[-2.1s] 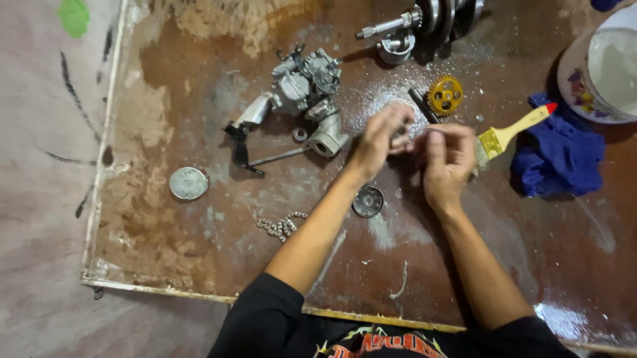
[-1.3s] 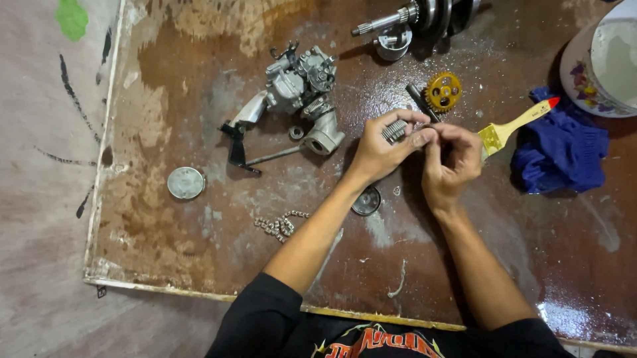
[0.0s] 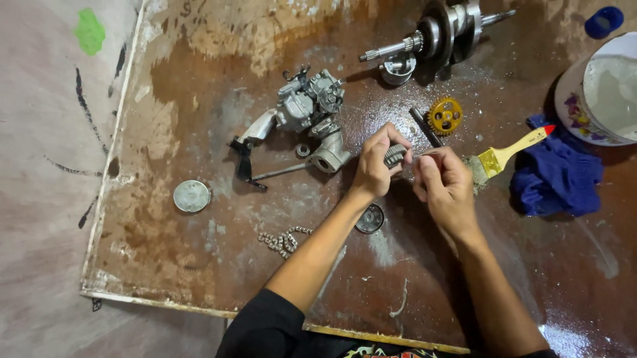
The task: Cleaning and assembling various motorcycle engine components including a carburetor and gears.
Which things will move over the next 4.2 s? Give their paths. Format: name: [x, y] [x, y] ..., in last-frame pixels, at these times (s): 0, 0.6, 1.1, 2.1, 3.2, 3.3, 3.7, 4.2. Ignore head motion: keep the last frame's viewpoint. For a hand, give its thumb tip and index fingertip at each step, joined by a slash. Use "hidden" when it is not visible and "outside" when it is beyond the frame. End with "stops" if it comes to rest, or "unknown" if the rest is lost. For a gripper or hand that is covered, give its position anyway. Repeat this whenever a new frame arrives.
small gray metal gear: [395, 155] [401, 160] [404, 164] [403, 163] [406, 166] [403, 164] [387, 157] [391, 159]
small folded piece of sandpaper: [418, 155] [415, 159] [416, 163] [410, 170] [414, 165] [411, 166] [415, 165] [421, 169]
left hand: [386, 138]/[403, 147] [392, 148]/[406, 150] [394, 154]/[408, 156] [393, 151]/[407, 158] [397, 152]/[407, 160] [398, 148]/[406, 161] [372, 128]/[398, 148] [375, 126]/[402, 144]
right hand: [424, 160]/[419, 164] [412, 167]/[415, 169] [411, 170]/[421, 176] [403, 176]/[414, 182] [412, 170]/[418, 179] [409, 172]/[417, 182] [423, 169]/[414, 167] [425, 169]/[423, 164]

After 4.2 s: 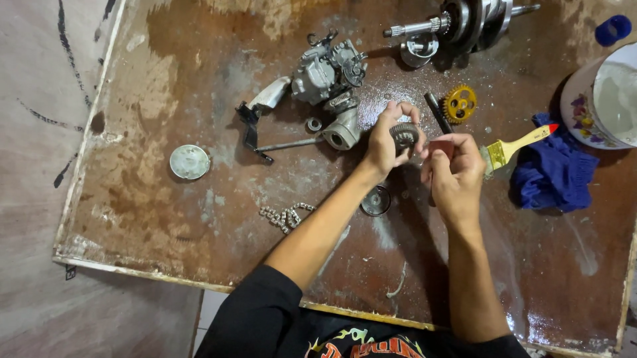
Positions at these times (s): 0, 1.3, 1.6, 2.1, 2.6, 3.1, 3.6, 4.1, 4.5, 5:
small gray metal gear: [403, 136] [413, 140] [416, 140] [415, 143] [414, 141] [412, 137] stops
small folded piece of sandpaper: [434, 147] [427, 141] [425, 144] [423, 146] [422, 147] [422, 142] [423, 140] hidden hidden hidden
left hand: [391, 100]/[415, 121] [405, 128]/[411, 131] [409, 128]/[414, 131] [408, 128]/[411, 136] [405, 131]/[410, 136] [403, 130]/[412, 133] stops
right hand: [438, 147]/[436, 143] [426, 148]/[425, 144] [424, 151]/[424, 150] [426, 155]/[423, 160] [422, 155]/[422, 155] [420, 148]/[421, 152] [422, 147]/[426, 151] [414, 154]/[420, 160] [415, 153]/[424, 148] [414, 148]/[418, 148]

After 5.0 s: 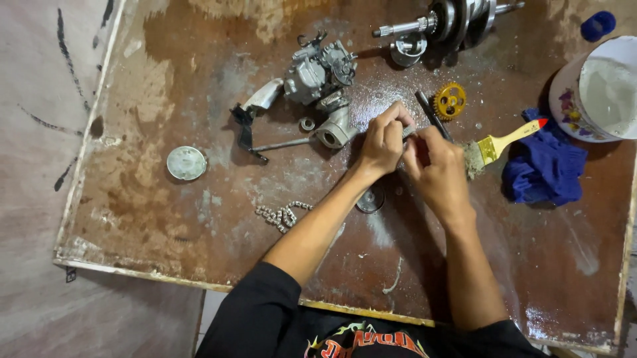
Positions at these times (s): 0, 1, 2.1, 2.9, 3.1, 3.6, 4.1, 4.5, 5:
small gray metal gear: [408, 132] [402, 119] [398, 121] [406, 117] [400, 111] [402, 114] [387, 117] [387, 118] [377, 137]
small folded piece of sandpaper: hidden [416, 118] [417, 121] [430, 117] [432, 116] [419, 119] [406, 122] [403, 128] [397, 128]
left hand: [397, 124]/[406, 128] [397, 92]/[407, 107] [393, 95]/[405, 109] [395, 101]/[401, 111] [389, 98]/[395, 104] [395, 98]/[402, 103] [389, 101]/[397, 102] [382, 90]/[394, 101] [328, 94]/[374, 119]
right hand: [410, 145]/[415, 145] [417, 126]/[420, 120] [415, 127]/[421, 119] [430, 120]/[433, 119] [432, 124]/[438, 119] [419, 125]/[420, 121] [407, 128]/[413, 122] [402, 135]/[408, 127] [401, 133]/[404, 128]

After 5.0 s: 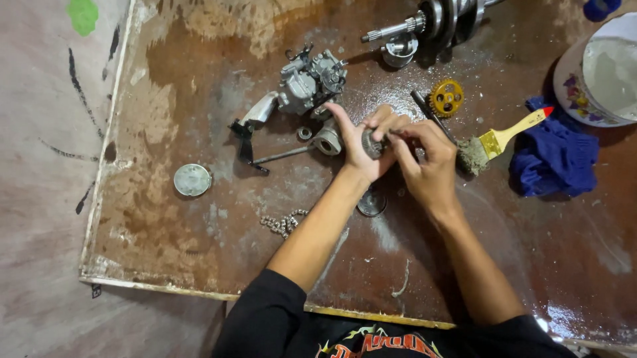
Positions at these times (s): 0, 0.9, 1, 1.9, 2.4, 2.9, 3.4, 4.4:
small gray metal gear: [373, 143] [395, 110] [395, 110] [388, 122] [390, 124] [394, 123] [394, 125] [390, 128]
small folded piece of sandpaper: [392, 133] [456, 90] [432, 102] [415, 115] [405, 122] [408, 113] stops
left hand: [321, 105]/[369, 125] [382, 99]/[402, 89] [381, 99]/[406, 95] [372, 97]/[389, 122] [382, 102]/[392, 115] [387, 101]/[396, 110] [388, 105]/[396, 112] [381, 103]/[398, 116]
right hand: [396, 138]/[399, 132] [452, 100]/[461, 98] [430, 108]/[436, 103] [406, 127]/[406, 123] [416, 129]/[404, 116] [412, 115]/[413, 109] [407, 118]/[411, 112] [407, 123]/[409, 116]

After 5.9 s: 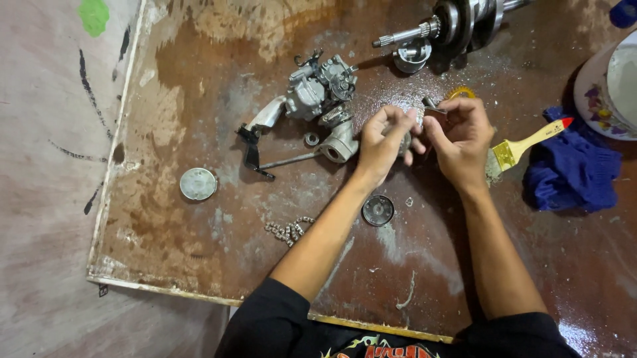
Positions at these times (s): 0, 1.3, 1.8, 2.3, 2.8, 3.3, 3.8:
small folded piece of sandpaper: [432, 110] [422, 137] [422, 139] [419, 135] [416, 138] [430, 144] [441, 131]
left hand: [409, 112]/[406, 121] [389, 104]/[398, 115] [387, 102]/[396, 114] [393, 103]/[400, 118] [392, 104]/[400, 120] [395, 102]/[404, 120] [427, 130]/[431, 135]
right hand: [429, 118]/[443, 109] [419, 146]/[430, 108] [417, 143]/[409, 128] [418, 140]/[416, 130] [416, 140]/[412, 134] [414, 150]/[413, 136] [439, 135]/[453, 134]

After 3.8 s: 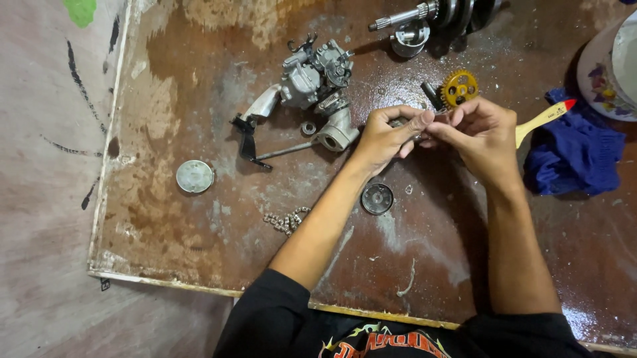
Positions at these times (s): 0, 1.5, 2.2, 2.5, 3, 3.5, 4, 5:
small folded piece of sandpaper: [440, 118] [449, 110] [426, 124] [433, 126] [426, 122] [418, 136] [415, 133] [416, 131]
left hand: [425, 118]/[430, 124] [430, 119]/[432, 115] [380, 93]/[402, 118] [378, 96]/[400, 119] [387, 96]/[405, 115] [388, 100]/[404, 117] [382, 97]/[400, 118] [384, 99]/[398, 115]
right hand: [437, 123]/[452, 122] [439, 116]/[458, 94] [424, 125]/[420, 122] [424, 128]/[427, 122] [421, 125]/[416, 122] [415, 130]/[419, 127] stops

